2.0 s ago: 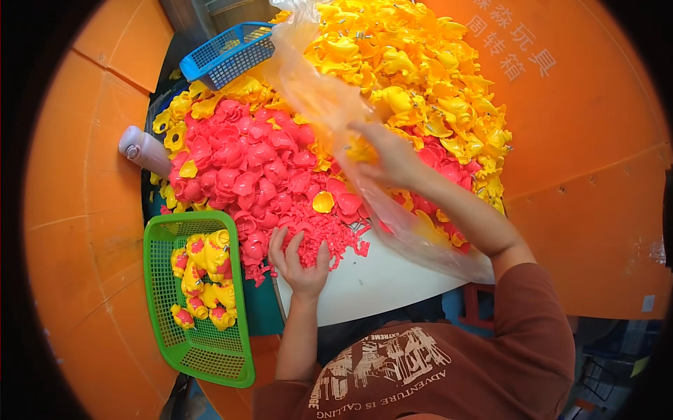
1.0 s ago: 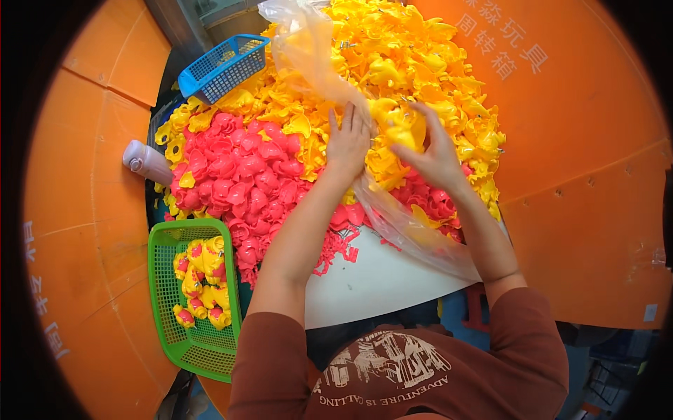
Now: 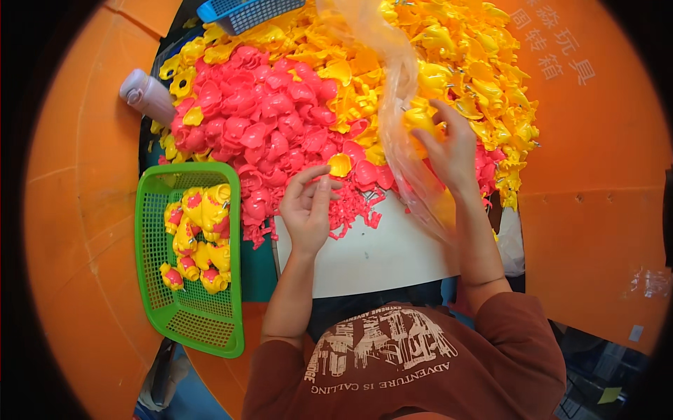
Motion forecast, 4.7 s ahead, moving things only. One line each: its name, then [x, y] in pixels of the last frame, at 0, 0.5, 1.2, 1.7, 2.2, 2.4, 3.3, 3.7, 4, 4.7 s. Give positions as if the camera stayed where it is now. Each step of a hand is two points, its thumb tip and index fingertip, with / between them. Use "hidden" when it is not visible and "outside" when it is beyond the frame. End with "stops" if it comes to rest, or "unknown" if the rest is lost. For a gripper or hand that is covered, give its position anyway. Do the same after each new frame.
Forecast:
yellow toy body shell: hidden [325, 187] [314, 183] [338, 191] [339, 197] [339, 198] [338, 200] [333, 198] [317, 188] [333, 185]
small metal pin: hidden hidden hidden hidden [342, 181] [340, 179] [334, 180] [323, 171] [301, 175] [319, 176]
left hand: [321, 182]/[320, 168] [320, 182]/[320, 164] [290, 187]/[300, 166] [328, 190]/[324, 179] [334, 195]/[332, 181] [333, 196]/[333, 181] [334, 196]/[333, 185] [330, 193]/[329, 179] [319, 188]/[309, 175] [339, 185]/[336, 174]
right hand: [419, 130]/[432, 107] [355, 206]/[350, 192] [385, 205]/[378, 196] [374, 195]/[374, 186] [347, 183]/[339, 170] [343, 185]/[334, 171] [337, 187]/[329, 177] [324, 181]/[317, 166] [370, 199]/[362, 188] [368, 184]/[362, 170]

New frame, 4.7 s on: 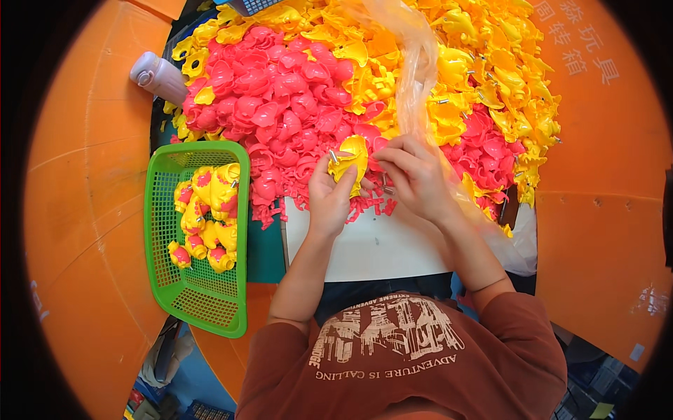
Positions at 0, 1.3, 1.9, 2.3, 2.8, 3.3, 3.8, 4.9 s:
yellow toy body shell: [348, 167] [341, 179] [309, 165] [324, 160] [350, 145] [351, 146] [351, 150] [339, 164]
small metal pin: [333, 156] [331, 160] [289, 159] [306, 154] [329, 139] [335, 141] [334, 145] [323, 140]
pink domed toy piece: hidden hidden [337, 143] [347, 164] [350, 158] [345, 159] [344, 164] [329, 162]
left hand: [354, 167]/[351, 155] [346, 173]/[347, 163] [314, 161]/[310, 149] [330, 155]/[332, 142] [311, 142]/[350, 124] [317, 144]/[348, 124] [319, 149]/[351, 129] [307, 149]/[344, 131]
right hand: [384, 167]/[379, 153] [351, 169]/[352, 161] [346, 127]/[344, 127] [352, 179]/[353, 169] [368, 167]/[368, 160] [358, 169]/[359, 161] [358, 175]/[359, 166] [376, 173]/[367, 142]

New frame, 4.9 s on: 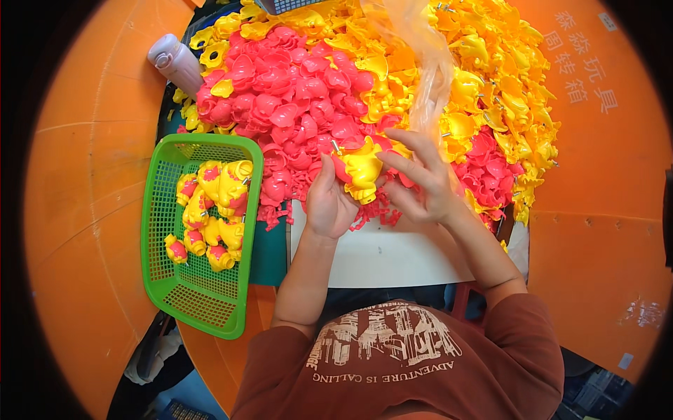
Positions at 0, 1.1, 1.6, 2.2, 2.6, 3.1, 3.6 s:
yellow toy body shell: [350, 171] [354, 182] [352, 180] [353, 180] [364, 184] [373, 170] [374, 168]
small metal pin: [336, 147] [347, 155] [344, 156] [342, 161] [349, 172] [363, 152] [362, 150]
pink domed toy piece: [341, 169] [349, 180] [346, 181] [343, 182] [351, 189] [370, 179] [366, 177]
yellow toy body shell: [364, 168] [366, 180] [364, 179] [365, 174] [374, 169] [384, 165] [385, 161]
left hand: [320, 154]/[357, 139] [331, 166]/[360, 146] [331, 172]/[356, 149] [348, 178]/[356, 152] [371, 187]/[363, 155] [382, 187]/[355, 153] [372, 183]/[360, 151]
right hand: [388, 183]/[383, 152] [372, 212]/[367, 167] [367, 211]/[361, 169] [371, 212]/[360, 172] [384, 164]/[368, 147] [389, 142]/[372, 141] [385, 172]/[376, 134]

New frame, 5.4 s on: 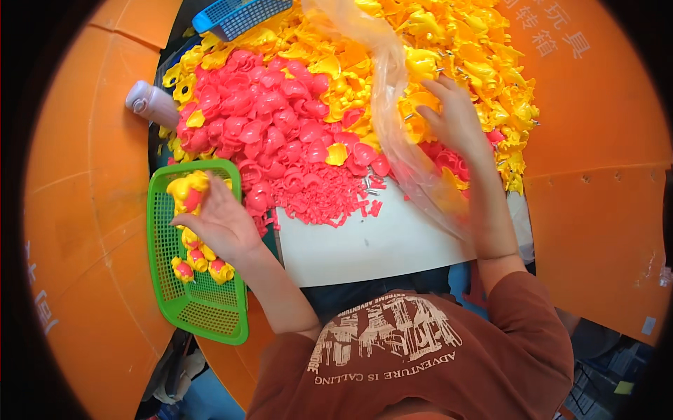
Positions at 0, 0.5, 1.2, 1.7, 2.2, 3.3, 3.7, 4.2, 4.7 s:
yellow toy body shell: [187, 190] [174, 195] stops
yellow toy shell with metal pin: hidden [320, 143] [290, 161] [291, 158] [312, 157] [308, 156] [315, 157] [319, 161] [332, 162]
small round yellow toy piece: [336, 154] [325, 143] [306, 125] hidden hidden hidden hidden hidden hidden
left hand: [187, 212]/[204, 178] [319, 144]/[311, 129] [284, 157]/[286, 148] [287, 156]/[283, 145] [317, 158]/[308, 146] [320, 158]/[308, 144] [323, 157]/[314, 144] [334, 159]/[320, 146] [300, 155]/[330, 138]
right hand: [421, 104]/[426, 80] [346, 154]/[346, 138] [309, 116]/[317, 113] [319, 120]/[320, 108] [374, 167]/[371, 159] [349, 183]/[345, 165] [354, 166]/[349, 160] [357, 153]/[351, 142] [354, 161]/[351, 161]

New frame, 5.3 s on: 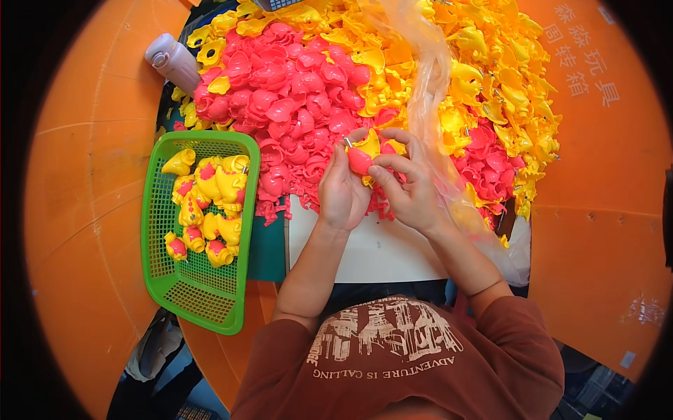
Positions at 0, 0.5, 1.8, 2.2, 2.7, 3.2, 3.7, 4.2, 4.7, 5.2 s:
yellow toy shell with metal pin: [366, 152] [368, 149] [343, 151] [364, 166] [364, 167] [364, 167] [349, 163] [348, 151] [361, 166] [359, 167]
pink domed toy piece: [360, 161] [362, 161] [326, 154] [346, 164] [353, 163] [353, 171] [337, 163] [334, 157] [356, 168] [350, 160]
yellow toy body shell: hidden hidden hidden hidden hidden hidden hidden [375, 72] [371, 166] [369, 166]
right hand: [373, 172]/[375, 165] [374, 173]/[377, 166] [380, 188]/[380, 181] [393, 165]/[392, 153] [379, 161]/[376, 153] [383, 162]/[379, 153] [358, 152]/[356, 139] [392, 67]/[385, 64] [377, 186]/[371, 139] [375, 189]/[367, 147]

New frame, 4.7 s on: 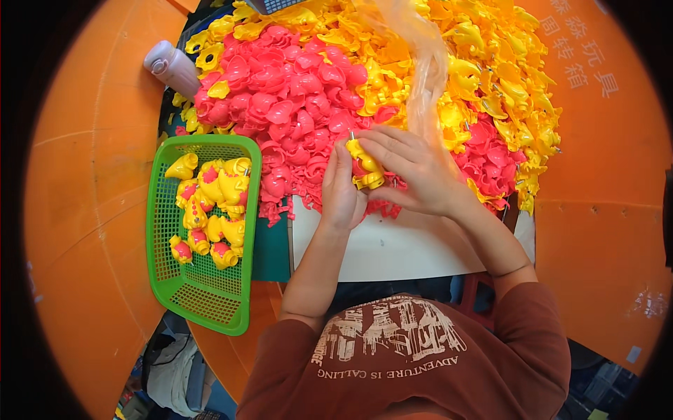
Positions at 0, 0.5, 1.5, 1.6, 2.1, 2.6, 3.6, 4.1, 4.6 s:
yellow toy shell with metal pin: [360, 166] [357, 166] [362, 163] [368, 163] [367, 153] [317, 160] [206, 217] stops
yellow toy body shell: [370, 165] [368, 165] [372, 160] [377, 158] [376, 147] [321, 154] [209, 214] stops
left hand: [336, 146]/[360, 135] [335, 157]/[355, 134] [358, 157]/[358, 133] [365, 164]/[362, 134] [362, 164]/[352, 129] [303, 180]/[298, 151] [368, 144]/[363, 132] [363, 142]/[365, 135] [370, 146]/[374, 140]
right hand: [377, 185]/[368, 138] [375, 188]/[364, 146] [377, 194]/[365, 136] [379, 187]/[381, 123] [389, 138]/[376, 133] [373, 126]/[368, 119] [453, 127]/[454, 115] [443, 129]/[447, 123] [453, 110]/[458, 103]

